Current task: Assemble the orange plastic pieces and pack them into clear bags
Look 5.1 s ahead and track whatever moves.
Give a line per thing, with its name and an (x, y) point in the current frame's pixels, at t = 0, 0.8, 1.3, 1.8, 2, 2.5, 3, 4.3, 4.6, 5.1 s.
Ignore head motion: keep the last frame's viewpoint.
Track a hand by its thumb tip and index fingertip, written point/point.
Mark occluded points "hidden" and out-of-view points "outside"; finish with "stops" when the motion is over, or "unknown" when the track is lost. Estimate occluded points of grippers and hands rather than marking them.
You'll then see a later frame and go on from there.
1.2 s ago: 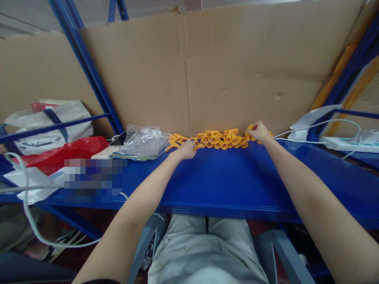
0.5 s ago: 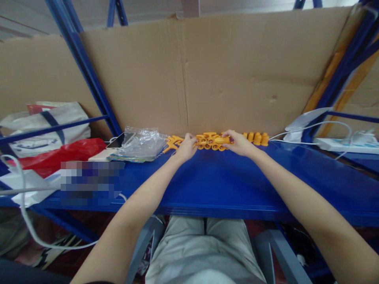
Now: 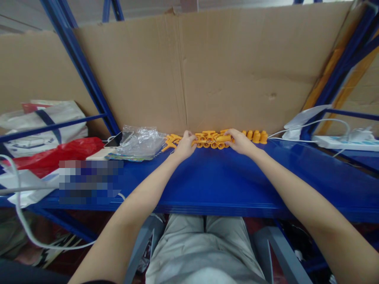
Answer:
orange T-handle corkscrew: (194, 140) (194, 140) (199, 141) (202, 142) (202, 142) (202, 141) stops
left hand: (194, 143)/(197, 142) (193, 142)/(196, 142) (198, 142)/(200, 142) (201, 144)/(204, 142) (201, 144)/(204, 141) (200, 143)/(203, 140) (200, 142)/(202, 138) stops
right hand: (225, 141)/(221, 137) (224, 143)/(221, 138) (220, 144)/(217, 139) (220, 143)/(218, 139) (220, 144)/(217, 138) (218, 142)/(217, 138) (219, 134)/(222, 140) (218, 139)/(219, 137) (219, 132)/(224, 144) (219, 141)/(219, 137)

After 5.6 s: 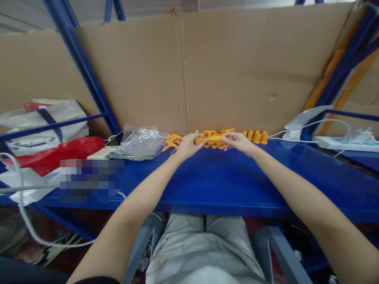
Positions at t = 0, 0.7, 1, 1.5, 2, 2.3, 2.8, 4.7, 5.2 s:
orange T-handle corkscrew: (201, 140) (214, 135) (213, 134) (214, 134) (214, 134) (213, 134) (214, 131) stops
orange plastic corkscrew sleeve: (217, 138) (225, 137) (222, 138) (223, 138) hidden hidden hidden hidden hidden
orange T-handle corkscrew: hidden (182, 144) (182, 144) (183, 143) (185, 146) (185, 146) (185, 149) (189, 139) (193, 141)
left hand: (204, 141)/(203, 137) (182, 151)/(185, 148) (181, 150)/(184, 149) (180, 145)/(181, 141) (181, 148)/(185, 147) (182, 146)/(185, 143) (181, 139)/(180, 131) (189, 140)/(190, 137) (195, 143)/(193, 140)
right hand: (218, 138)/(219, 139) (223, 140)/(220, 134) (221, 143)/(214, 136) (220, 148)/(215, 134) (218, 145)/(216, 137) (216, 142)/(216, 138) (219, 137)/(213, 132) (248, 137)/(248, 136) unknown

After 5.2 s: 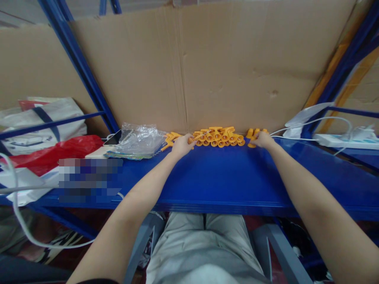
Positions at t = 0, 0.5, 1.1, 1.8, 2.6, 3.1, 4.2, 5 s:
orange plastic corkscrew sleeve: hidden hidden (252, 135) (253, 135) (225, 135) (224, 135) (219, 137) (216, 136)
left hand: (195, 141)/(193, 138) (196, 142)/(193, 139) (196, 142)/(194, 138) (196, 142)/(193, 138) (197, 142)/(194, 138) (197, 142)/(195, 138) (201, 142)/(201, 137) (201, 139)/(198, 137)

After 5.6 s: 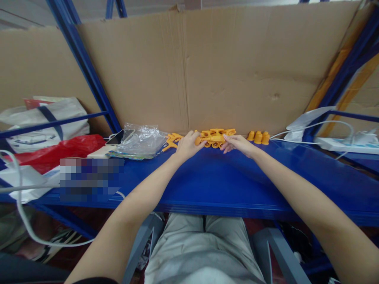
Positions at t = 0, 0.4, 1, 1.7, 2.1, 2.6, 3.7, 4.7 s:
orange T-handle corkscrew: (201, 140) (200, 140) (208, 130) (209, 131) hidden hidden hidden hidden
orange plastic corkscrew sleeve: (217, 138) (218, 137) (224, 131) (221, 132) hidden hidden hidden hidden
left hand: (203, 141)/(200, 137) (203, 141)/(200, 137) (198, 138)/(198, 129) (178, 148)/(181, 145) (177, 147)/(179, 142) (177, 147)/(178, 144) (176, 149)/(179, 146) (178, 138)/(179, 134)
right hand: (220, 135)/(220, 144) (218, 142)/(216, 137) (225, 135)/(226, 128) (216, 136)/(213, 133) (219, 139)/(215, 133) (213, 139)/(213, 133) (220, 138)/(212, 132) (221, 140)/(216, 133)

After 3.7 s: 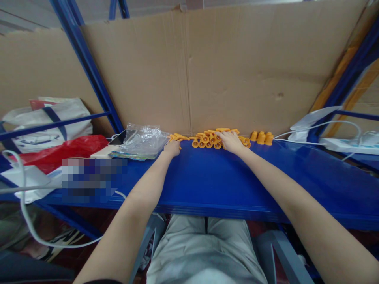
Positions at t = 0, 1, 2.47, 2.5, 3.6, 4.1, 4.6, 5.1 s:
orange T-handle corkscrew: (178, 146) (182, 147) (198, 156) (198, 156) (201, 157) (202, 159) (203, 159) (203, 147)
left hand: (178, 150)/(181, 147) (180, 138)/(181, 135) (195, 149)/(193, 148) (195, 150)/(194, 148) (204, 161)/(194, 162) (198, 162)/(198, 158) (198, 161)/(199, 159) (202, 151)/(201, 146)
right hand: (222, 139)/(215, 132) (224, 140)/(219, 134) (261, 141)/(259, 136) (261, 141)/(259, 136) (261, 136)/(261, 135) (254, 146)/(258, 146) (254, 147)/(258, 146) (257, 138)/(257, 133)

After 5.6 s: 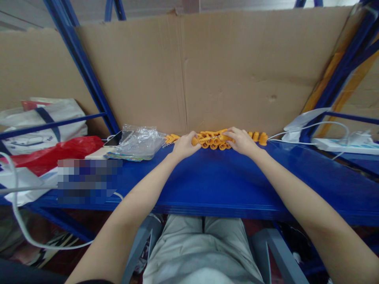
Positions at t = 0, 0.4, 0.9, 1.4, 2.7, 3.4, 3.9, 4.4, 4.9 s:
orange plastic corkscrew sleeve: (226, 137) (228, 136) (218, 140) stops
right hand: (227, 140)/(220, 135) (228, 138)/(221, 132) (220, 142)/(212, 137) (220, 142)/(217, 131) (217, 133)/(223, 143) (216, 142)/(216, 136) (216, 134)/(221, 145) (217, 143)/(215, 136) (217, 141)/(216, 137)

